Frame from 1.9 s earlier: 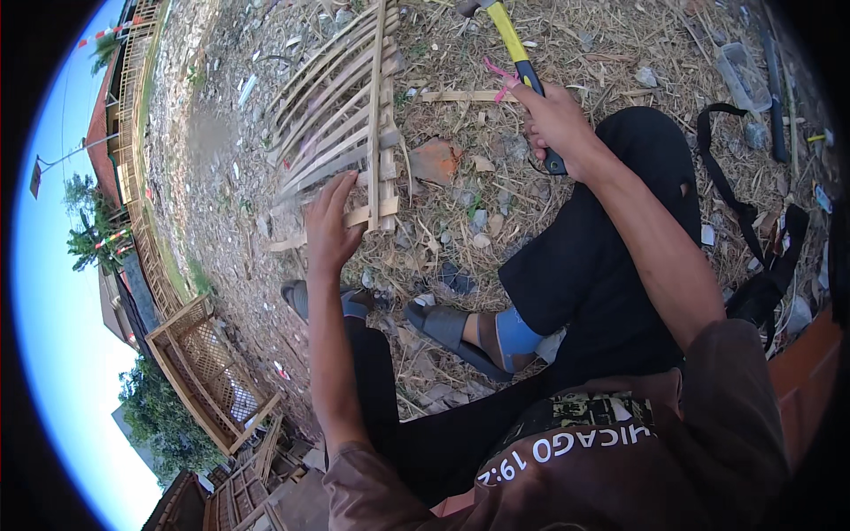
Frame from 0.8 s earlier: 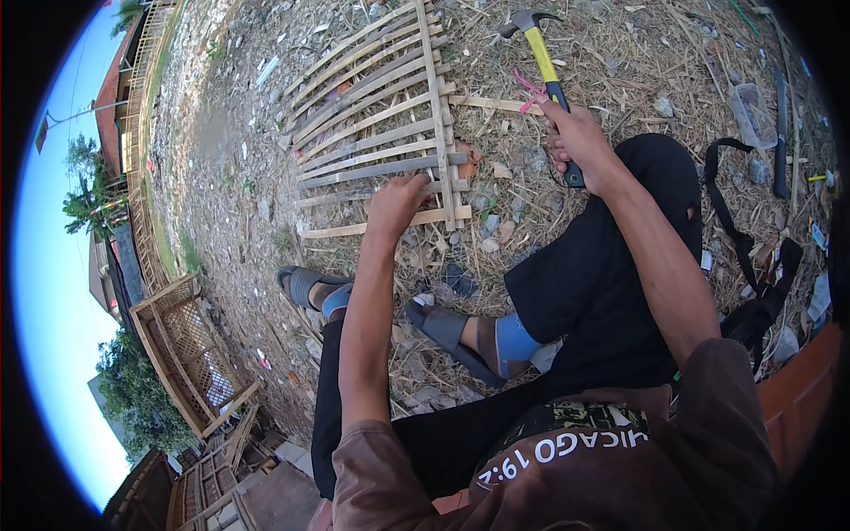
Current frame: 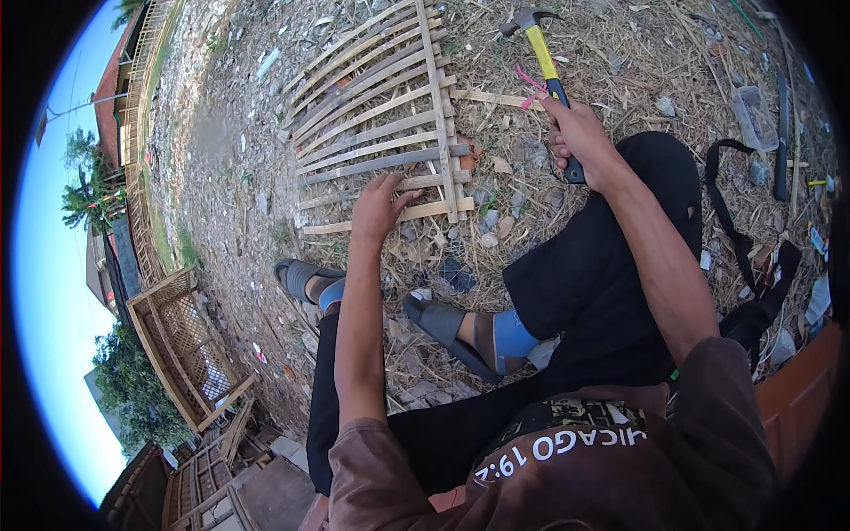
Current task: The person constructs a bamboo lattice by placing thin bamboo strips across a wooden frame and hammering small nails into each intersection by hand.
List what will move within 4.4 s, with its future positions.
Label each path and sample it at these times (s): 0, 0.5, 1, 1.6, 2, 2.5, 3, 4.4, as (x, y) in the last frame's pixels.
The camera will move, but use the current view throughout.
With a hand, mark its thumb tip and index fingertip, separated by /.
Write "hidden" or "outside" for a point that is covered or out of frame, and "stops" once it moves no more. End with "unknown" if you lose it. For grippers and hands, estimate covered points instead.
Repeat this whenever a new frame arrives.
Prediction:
claw hammer with yellow and black handle: (550, 77) (547, 76) (542, 78) (540, 78) (540, 79) (534, 80) (545, 85) (539, 100)
left hand: (414, 195)/(401, 176) (423, 194)/(403, 174) (423, 194)/(404, 179) (405, 171)/(391, 153) (404, 170)/(395, 156) (407, 168)/(394, 155) (329, 194)/(326, 179) (320, 324)/(318, 310)
right hand: (538, 93)/(554, 119) (542, 94)/(557, 120) (542, 97)/(556, 121) (540, 98)/(556, 121) (540, 99)/(555, 119) (532, 104)/(549, 119) (549, 126)/(556, 105) (749, 120)/(743, 113)

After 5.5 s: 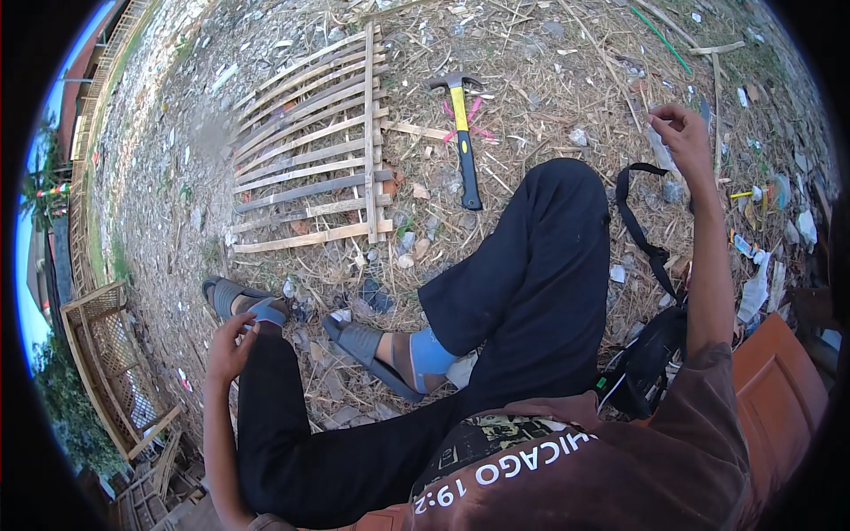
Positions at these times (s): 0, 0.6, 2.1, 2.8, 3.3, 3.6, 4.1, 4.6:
claw hammer with yellow and black handle: (462, 133) (462, 133) (462, 133) (462, 133) (462, 133) (466, 128) (473, 125) (440, 162)
small metal nail: hidden hidden hidden (433, 207) (409, 197) (360, 156) (375, 161) (378, 164)
left hand: (255, 330)/(252, 315) (328, 301)/(331, 280) (252, 363)/(245, 340) (430, 237)/(430, 205) (407, 211)/(408, 200) (359, 158)/(361, 157) (376, 167)/(372, 162) (378, 168)/(371, 160)
right hand: (648, 117)/(650, 115) (607, 150)/(609, 146) (681, 150)/(685, 149) (419, 218)/(423, 214) (425, 197)/(435, 192) (468, 178)/(485, 154) (474, 159)/(491, 152) (455, 196)/(451, 193)

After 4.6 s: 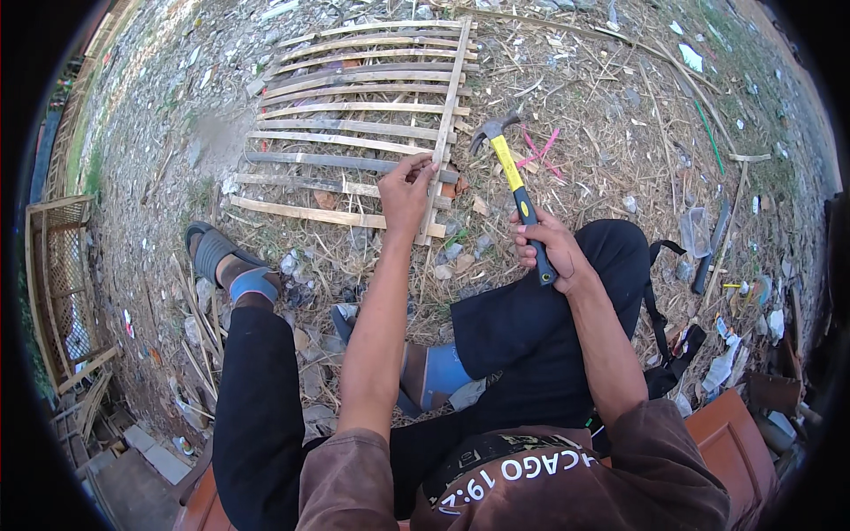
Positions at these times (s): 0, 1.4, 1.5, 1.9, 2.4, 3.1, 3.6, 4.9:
claw hammer with yellow and black handle: (515, 186) (497, 184) (499, 189) (498, 188) (498, 184) (497, 188) (497, 161) (484, 152)
right hand: (518, 223)/(512, 218) (508, 209)/(516, 202) (510, 210)/(518, 205) (510, 212)/(517, 206) (506, 209)/(514, 205) (506, 210)/(517, 208) (507, 193)/(519, 193) (492, 188)/(507, 189)

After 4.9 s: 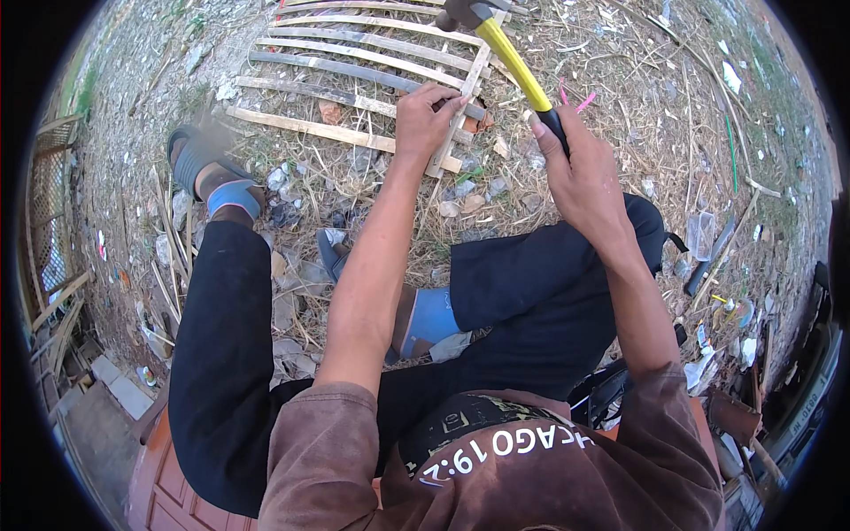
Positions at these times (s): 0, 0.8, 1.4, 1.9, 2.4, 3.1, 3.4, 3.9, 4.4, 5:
claw hammer with yellow and black handle: (534, 90) (555, 78) (535, 129) (544, 125) (546, 85) (540, 97) (573, 108) (548, 131) (529, 127) (537, 112)
left hand: (465, 101)/(457, 95) (464, 101)/(458, 95) (472, 102)/(464, 96) (470, 98)/(463, 93) (471, 102)/(462, 96) (476, 102)/(466, 97) (477, 103)/(467, 98) (470, 112)/(452, 80) (421, 119)/(418, 93) (414, 116)/(412, 92)
right hand: (536, 128)/(549, 134) (548, 120)/(560, 128) (539, 158)/(551, 156) (545, 147)/(557, 147) (552, 124)/(564, 128) (548, 141)/(559, 142) (554, 150)/(562, 149) (550, 163)/(560, 165) (536, 153)/(549, 153) (535, 157)/(550, 161)

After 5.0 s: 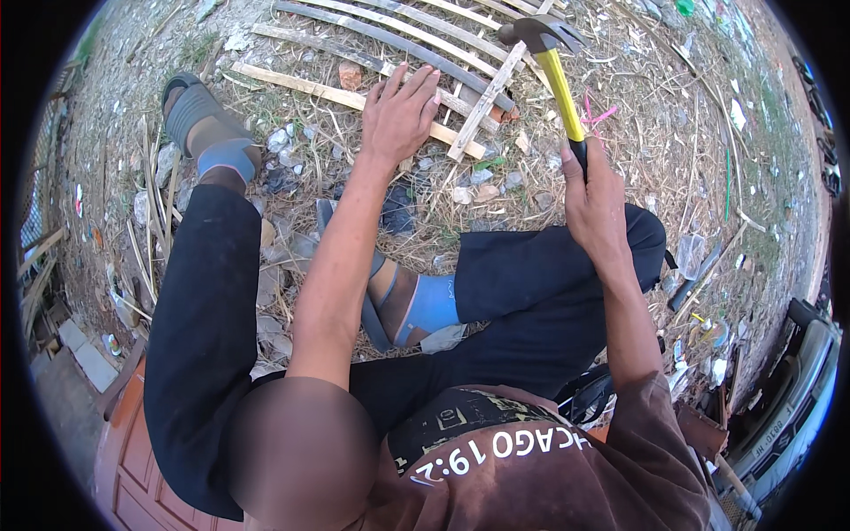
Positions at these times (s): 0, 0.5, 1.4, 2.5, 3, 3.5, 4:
claw hammer with yellow and black handle: (568, 114) (734, 113) (642, 113) (562, 95) (675, 99) (553, 116) (591, 87)
right hand: (561, 157)/(573, 163) (641, 127)/(634, 124) (593, 142)/(598, 145) (557, 138)/(568, 141) (605, 120)/(605, 125) (567, 138)/(578, 142) (592, 112)/(601, 119)

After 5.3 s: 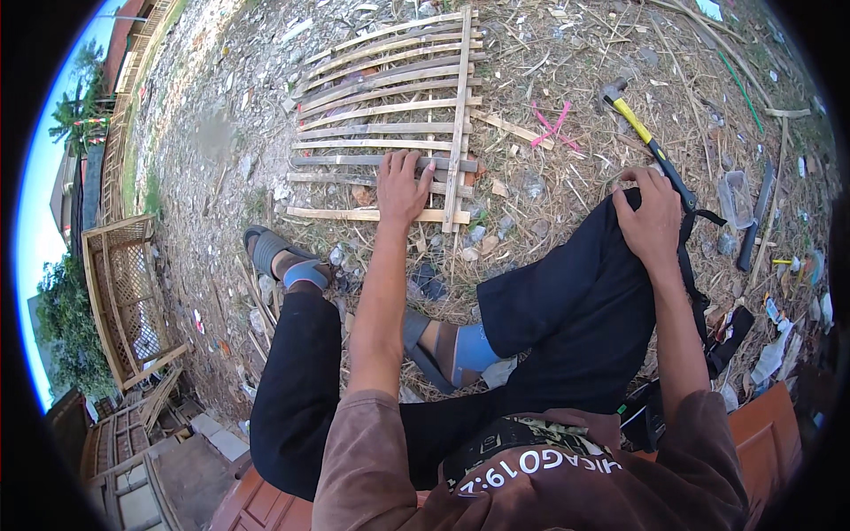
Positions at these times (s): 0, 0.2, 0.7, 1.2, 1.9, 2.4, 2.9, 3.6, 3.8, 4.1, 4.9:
left hand: (432, 168)/(417, 154) (432, 166)/(416, 156) (425, 201)/(413, 181) (421, 199)/(410, 178) (407, 170)/(402, 159) (408, 164)/(401, 145) (411, 158)/(403, 145) (415, 143)/(410, 123) (419, 141)/(412, 122) (421, 143)/(413, 124) (424, 147)/(411, 126)

